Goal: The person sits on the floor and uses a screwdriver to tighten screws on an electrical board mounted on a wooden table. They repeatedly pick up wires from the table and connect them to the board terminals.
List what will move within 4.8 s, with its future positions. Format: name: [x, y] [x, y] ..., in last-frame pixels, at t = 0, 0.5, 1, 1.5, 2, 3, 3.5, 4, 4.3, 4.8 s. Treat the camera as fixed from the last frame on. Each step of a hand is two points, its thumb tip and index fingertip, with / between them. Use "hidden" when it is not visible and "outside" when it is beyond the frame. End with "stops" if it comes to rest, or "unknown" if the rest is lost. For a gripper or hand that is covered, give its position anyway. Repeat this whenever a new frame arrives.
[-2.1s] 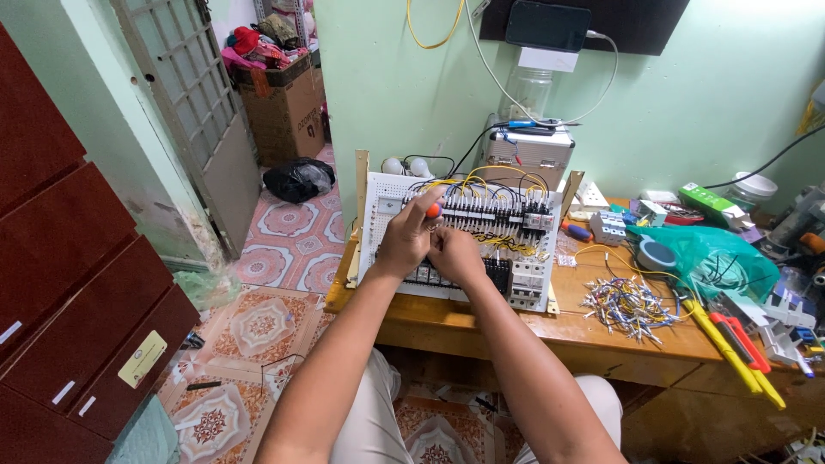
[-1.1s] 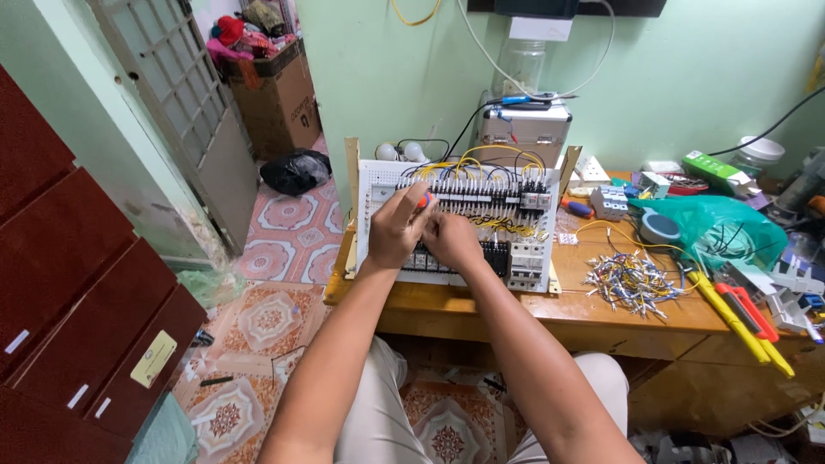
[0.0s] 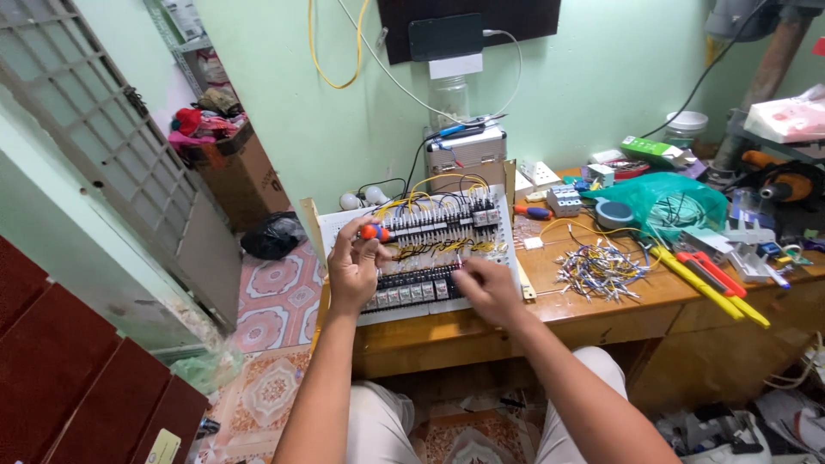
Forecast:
short wire with white ferrules: [459, 262] [581, 267] hidden hidden hidden hidden hidden hidden hidden hidden
left hand: [373, 238]/[368, 217] [382, 233]/[380, 218] [383, 236]/[375, 219] [385, 238]/[377, 224] [381, 238]/[380, 229] [376, 238]/[395, 228] [367, 238]/[375, 226] [379, 239]/[372, 229] [382, 236]/[370, 221] [382, 244]/[379, 228]
right hand: [454, 273]/[461, 286] [579, 274]/[583, 284] [583, 275]/[592, 282] [526, 271]/[528, 267] [403, 269]/[399, 261] [398, 255]/[396, 250] [399, 257]/[392, 246] [397, 263]/[394, 256] [401, 269]/[400, 266] [402, 269]/[401, 265]

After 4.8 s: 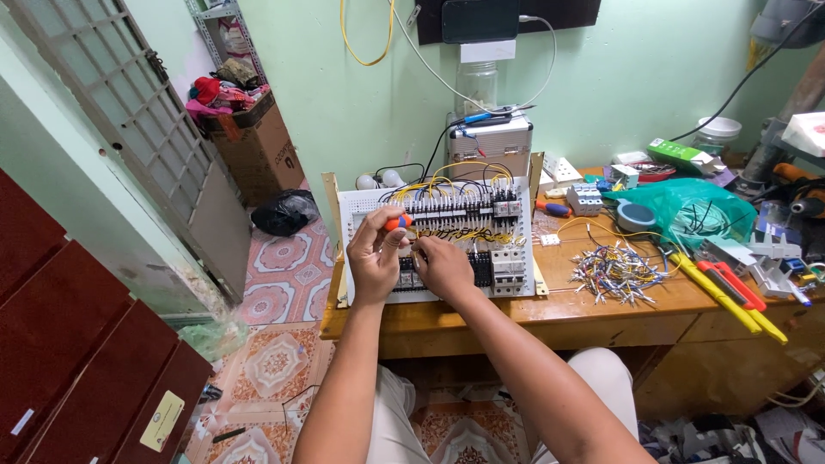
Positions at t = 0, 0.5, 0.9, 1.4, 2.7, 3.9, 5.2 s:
short yellow wire with white ferrules: [415, 237] [413, 237] [415, 237] hidden hidden [479, 260] [618, 259]
left hand: [403, 227]/[400, 210] [402, 226]/[402, 209] [409, 224]/[406, 207] [422, 216]/[393, 213] [404, 217]/[400, 208] stops
right hand: [416, 255]/[416, 251] [416, 255]/[415, 251] [417, 255]/[415, 251] [414, 255]/[413, 251] [414, 256]/[413, 249] [465, 260]/[462, 257] [611, 269]/[617, 251]

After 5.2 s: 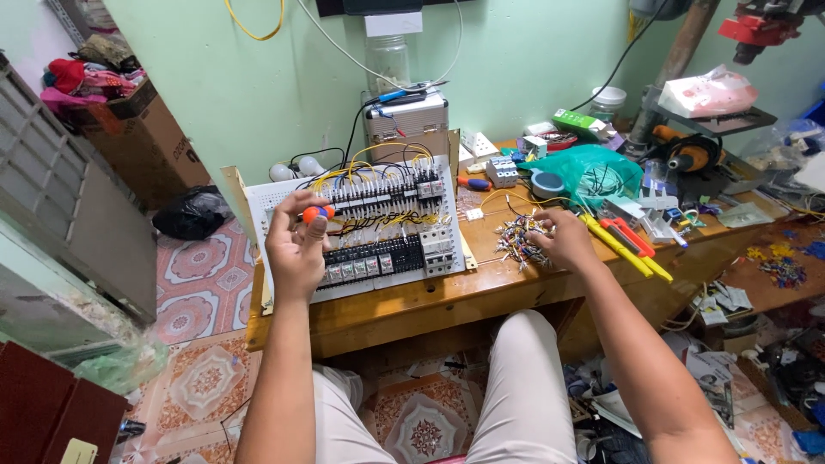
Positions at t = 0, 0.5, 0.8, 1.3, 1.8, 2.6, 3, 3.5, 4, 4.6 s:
orange and blue screwdriver: [320, 214] [318, 216] [319, 215] [323, 212] [324, 218] hidden hidden hidden [339, 210] [334, 210]
yellow jumper wire with white ferrules: hidden hidden hidden [496, 258] [488, 260] hidden hidden hidden hidden [296, 252]
left hand: [319, 212]/[317, 201] [320, 219]/[314, 203] [314, 219]/[317, 208] [312, 215]/[321, 202] [332, 220]/[327, 211] [304, 215]/[311, 197] [348, 242]/[340, 243] [347, 246]/[339, 250] [345, 229]/[339, 229] [341, 223]/[341, 227]
right hand: [530, 236]/[534, 219] [531, 237]/[528, 223] [527, 244]/[529, 237] [514, 253]/[514, 249] [500, 250]/[499, 244] [326, 216]/[310, 211] [324, 224]/[321, 214] [318, 225]/[324, 222] [345, 214]/[349, 202] [336, 211]/[344, 202]

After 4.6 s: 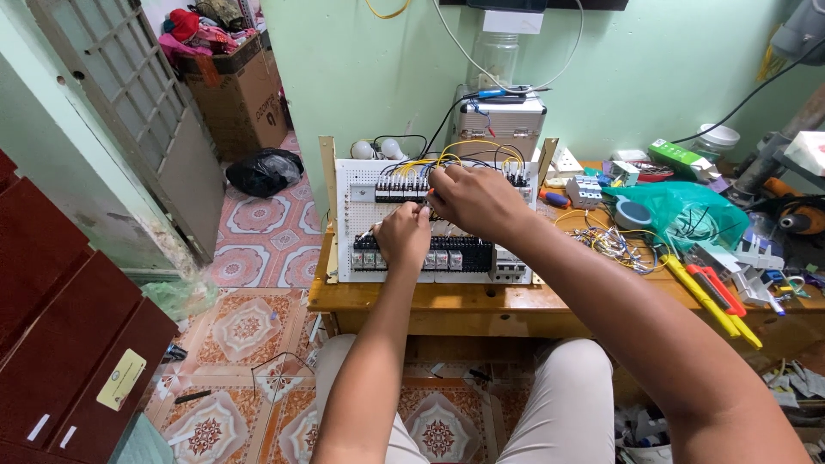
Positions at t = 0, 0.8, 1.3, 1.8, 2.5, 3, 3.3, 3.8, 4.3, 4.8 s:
right hand: [432, 196]/[442, 189] [436, 190]/[439, 186] [420, 207]/[438, 207] [434, 204]/[419, 199] [429, 205]/[430, 194] [436, 205]/[430, 196] [439, 207]/[432, 202] [430, 201]/[434, 199] [435, 198]/[445, 187] [437, 198]/[445, 186]

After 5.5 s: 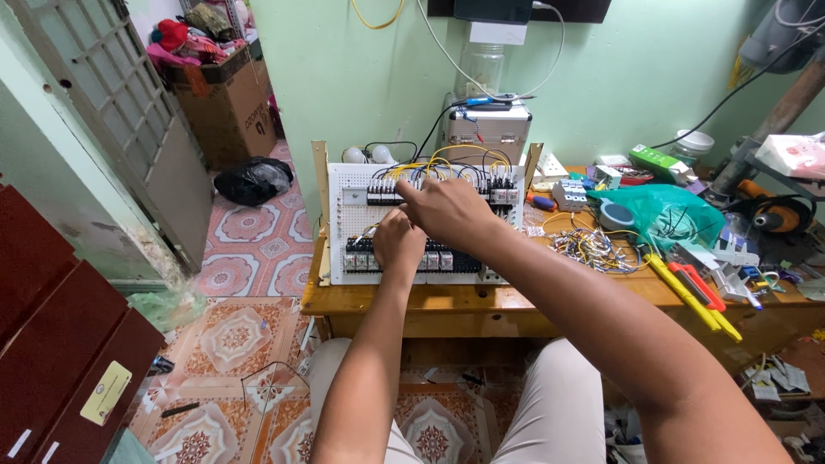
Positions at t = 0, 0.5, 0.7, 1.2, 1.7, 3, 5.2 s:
left hand: [411, 219]/[418, 224] [415, 218]/[419, 228] [417, 218]/[418, 226] [418, 218]/[419, 222] [418, 217]/[418, 222] [419, 221]/[422, 229] [442, 207]/[438, 210]
right hand: [406, 203]/[410, 193] [423, 207]/[409, 192] [427, 203]/[421, 188] [424, 200]/[420, 191] [423, 203]/[423, 189] [416, 203]/[423, 200] [682, 373]/[680, 363]

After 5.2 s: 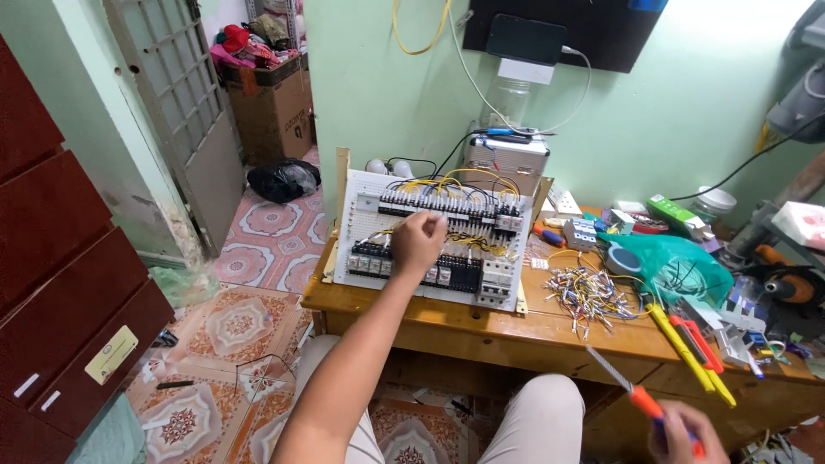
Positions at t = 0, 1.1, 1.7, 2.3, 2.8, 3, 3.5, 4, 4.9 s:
orange and blue screwdriver: [643, 401] [445, 219] [438, 218] hidden hidden hidden hidden hidden hidden
left hand: [445, 223]/[442, 225] [428, 230]/[424, 235] [427, 231]/[425, 236] [429, 230]/[428, 232] [423, 234]/[424, 235] [431, 235]/[429, 235] [426, 239]/[426, 240] [432, 241]/[429, 243] [433, 242]/[430, 243]
right hand: [657, 420]/[656, 411] [438, 220]/[447, 214] [435, 223]/[441, 212] [427, 224]/[419, 212] [428, 222]/[433, 213] [426, 226]/[427, 216] [439, 230]/[429, 217] [433, 233]/[417, 218] [432, 233]/[428, 215]

